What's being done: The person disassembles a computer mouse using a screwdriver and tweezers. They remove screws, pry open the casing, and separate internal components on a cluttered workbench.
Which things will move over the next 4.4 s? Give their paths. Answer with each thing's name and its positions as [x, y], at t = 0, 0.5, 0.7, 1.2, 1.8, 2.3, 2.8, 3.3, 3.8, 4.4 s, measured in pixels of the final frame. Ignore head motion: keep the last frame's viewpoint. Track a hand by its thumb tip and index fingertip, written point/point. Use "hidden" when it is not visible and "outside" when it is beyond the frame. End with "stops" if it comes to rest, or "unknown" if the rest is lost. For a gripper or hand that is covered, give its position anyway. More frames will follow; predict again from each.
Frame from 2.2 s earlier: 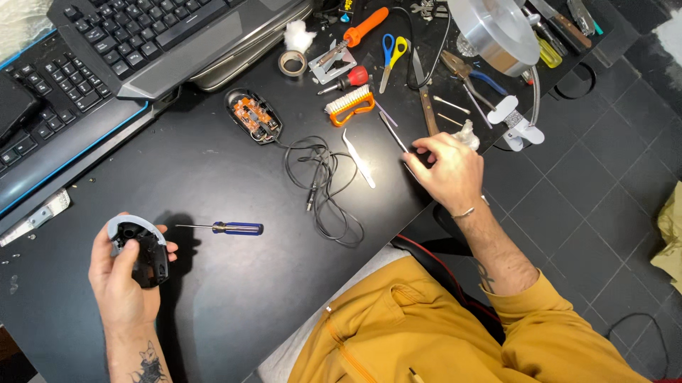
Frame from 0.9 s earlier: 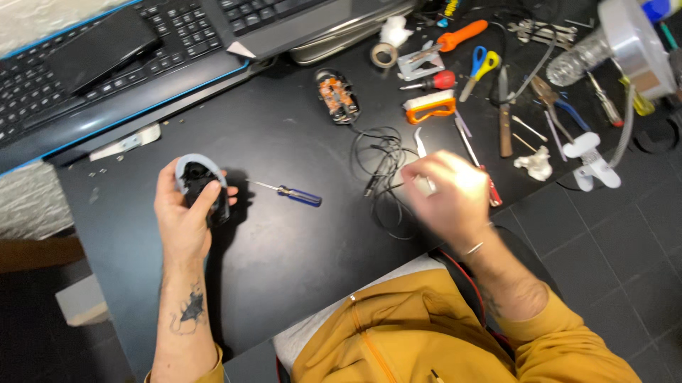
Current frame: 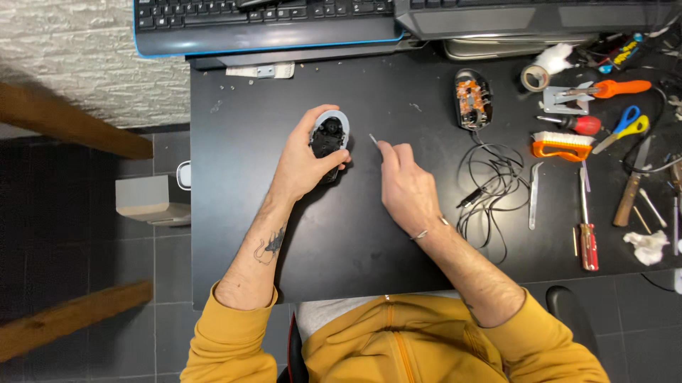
small blue-handled screwdriver: [391, 163] [376, 172] [372, 172] [371, 172] [374, 171] [382, 164] [373, 170] [379, 166] [380, 170] [378, 172]
left hand: [344, 151]/[335, 105] [353, 165]/[346, 114] [354, 167]/[346, 116] [353, 165]/[346, 117] [353, 165]/[348, 116] [349, 157]/[346, 116] [348, 155]/[342, 111] [351, 164]/[346, 118] [354, 166]/[347, 123] [354, 164]/[346, 124]
right hand: [387, 169]/[380, 147] [371, 176]/[359, 161] [369, 175]/[358, 163] [369, 172]/[358, 162] [369, 171]/[359, 163] [373, 169]/[368, 148] [367, 174]/[359, 159] [375, 170]/[367, 153] [374, 172]/[368, 156] [372, 172]/[359, 158]

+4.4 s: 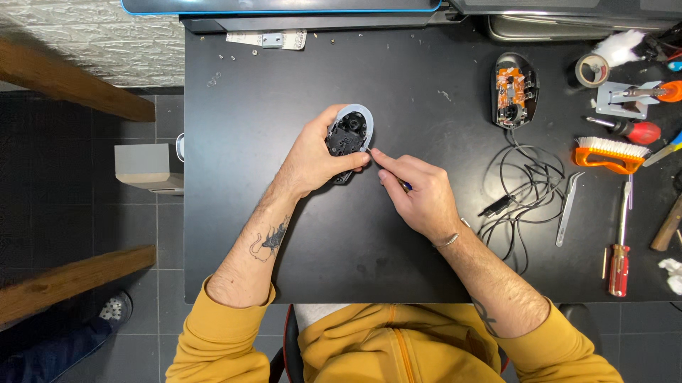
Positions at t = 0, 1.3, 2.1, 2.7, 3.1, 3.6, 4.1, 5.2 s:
black mouse shell with pale rim: [348, 140] [352, 139] [353, 137] [366, 146] [374, 153] [372, 147] [365, 150] [362, 150]
small blue-handled screwdriver: [392, 171] [391, 172] [391, 173] [429, 165] [436, 162] [419, 181] [422, 183] [417, 178]
left hand: [366, 161]/[361, 113] [365, 156]/[364, 117] [368, 154]/[365, 111] [371, 162]/[383, 115] [373, 168]/[384, 128] [392, 160]/[385, 135] [390, 164]/[377, 133] [377, 165]/[370, 137]
right hand: [386, 170]/[372, 154] [384, 169]/[373, 158] [385, 168]/[373, 155] [402, 158]/[405, 151] [395, 159]/[407, 147] [386, 170]/[393, 169] [382, 178]/[395, 170] [390, 166]/[391, 156]

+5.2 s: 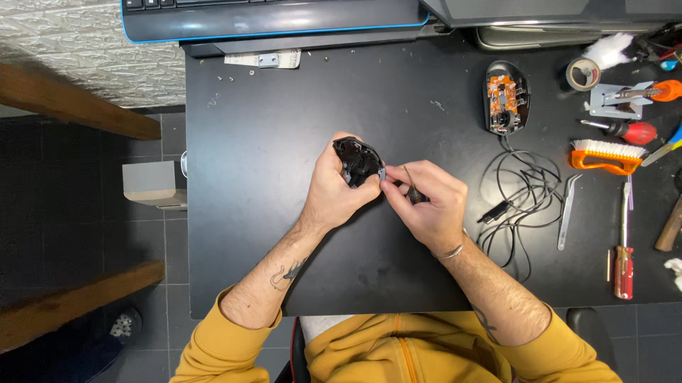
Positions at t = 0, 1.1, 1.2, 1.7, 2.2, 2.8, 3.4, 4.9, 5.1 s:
black mouse shell with pale rim: [358, 163] [365, 170] [364, 170] [369, 173] [369, 166] [362, 159] stops
small blue-handled screwdriver: [412, 188] [419, 184] [418, 184] [417, 173] [427, 169] [421, 169] [422, 180] [419, 176] [418, 176]
right hand: [386, 177]/[386, 168] [388, 171]/[392, 172] [387, 171]/[392, 172] [390, 169]/[392, 168] [397, 162]/[401, 164] [392, 168]/[392, 165] [387, 176]/[391, 174] [388, 173]/[388, 165] [387, 173]/[388, 162]

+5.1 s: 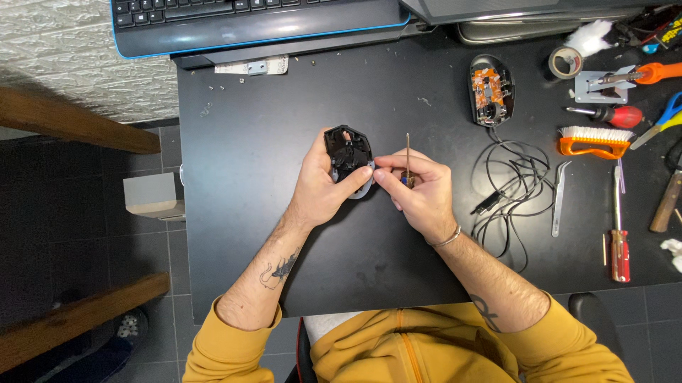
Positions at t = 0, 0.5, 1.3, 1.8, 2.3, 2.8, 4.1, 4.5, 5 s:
black mouse shell with pale rim: [348, 160] [353, 162] [349, 162] [333, 154] [331, 152] [330, 148] [332, 150] [337, 147] [339, 145]
small blue-handled screwdriver: [407, 171] [409, 173] [403, 182] [406, 177] [414, 186] stops
long red-handled flat screwdriver: [618, 226] [618, 226] [618, 226] [618, 226] [618, 226] [618, 226] [426, 190] [417, 189] [418, 188]
left hand: [368, 167]/[355, 146] [367, 170]/[358, 147] [364, 173]/[353, 157] [358, 168]/[345, 147] [351, 161]/[339, 147] [347, 158]/[336, 143] [349, 159]/[339, 140] [350, 160]/[342, 141] [354, 163]/[350, 144]
right hand: [376, 170]/[377, 159] [380, 170]/[379, 161] [374, 174]/[373, 168] [408, 181]/[403, 169] [427, 204]/[421, 191] [582, 224]/[571, 233] [425, 190]/[408, 180] [414, 190]/[400, 180] [415, 187]/[401, 173]

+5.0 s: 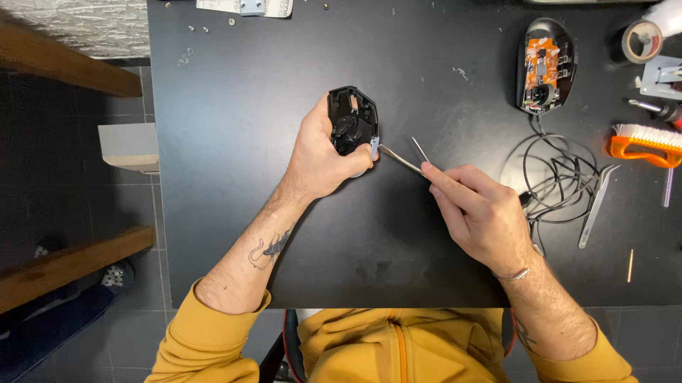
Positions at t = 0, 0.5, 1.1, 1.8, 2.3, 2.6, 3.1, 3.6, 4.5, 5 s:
black mouse shell with pale rim: [354, 123] [355, 123] [355, 124] [354, 123] [354, 124] [354, 125] [355, 129] [360, 131] stops

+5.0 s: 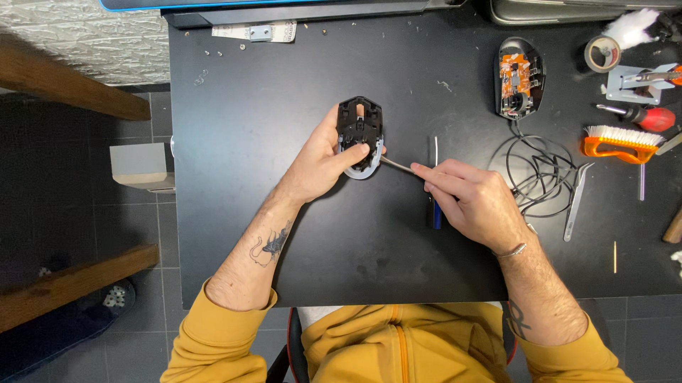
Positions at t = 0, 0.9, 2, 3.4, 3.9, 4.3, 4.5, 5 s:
long red-handled flat screwdriver: [438, 182] [401, 212] [423, 199] [424, 202] [425, 203] [424, 210] stops
left hand: [370, 152]/[371, 119] [352, 154]/[381, 112] [371, 166]/[384, 117] [365, 168]/[383, 123] [363, 165]/[376, 116] [358, 167]/[378, 120] stops
right hand: [431, 182]/[413, 172] [395, 213]/[390, 185] [417, 196]/[407, 179] [419, 199]/[408, 180] [423, 201]/[409, 187] [419, 207]/[403, 191] stops

